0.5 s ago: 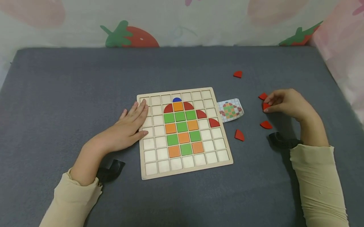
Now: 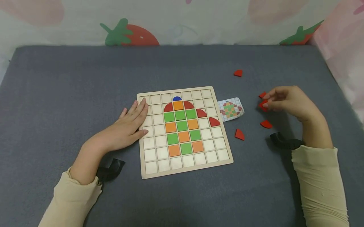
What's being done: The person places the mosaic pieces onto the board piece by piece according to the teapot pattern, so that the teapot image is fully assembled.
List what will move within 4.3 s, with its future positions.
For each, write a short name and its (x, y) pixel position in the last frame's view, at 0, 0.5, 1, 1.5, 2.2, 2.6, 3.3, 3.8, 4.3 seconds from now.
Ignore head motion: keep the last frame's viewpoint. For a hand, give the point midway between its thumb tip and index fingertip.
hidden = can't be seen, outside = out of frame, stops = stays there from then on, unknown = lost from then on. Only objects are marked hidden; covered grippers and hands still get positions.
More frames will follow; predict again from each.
red quarter-circle mosaic piece: (264, 105) (256, 104) (234, 112) (218, 131) stops
right hand: (257, 104) (251, 102) (231, 111) (215, 128) (215, 126) (219, 125) (233, 131) (233, 134) (230, 136)

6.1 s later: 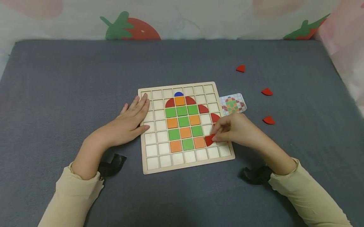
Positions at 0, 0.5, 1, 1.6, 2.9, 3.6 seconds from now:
red quarter-circle mosaic piece: (268, 120) (268, 120) (268, 120) (269, 120) (265, 115) (251, 102)
right hand: (209, 137) (209, 137) (222, 134) (263, 122) (259, 117) (246, 103)

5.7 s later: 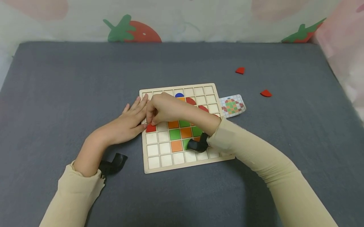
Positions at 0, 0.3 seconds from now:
right hand: (151, 123) (157, 118)

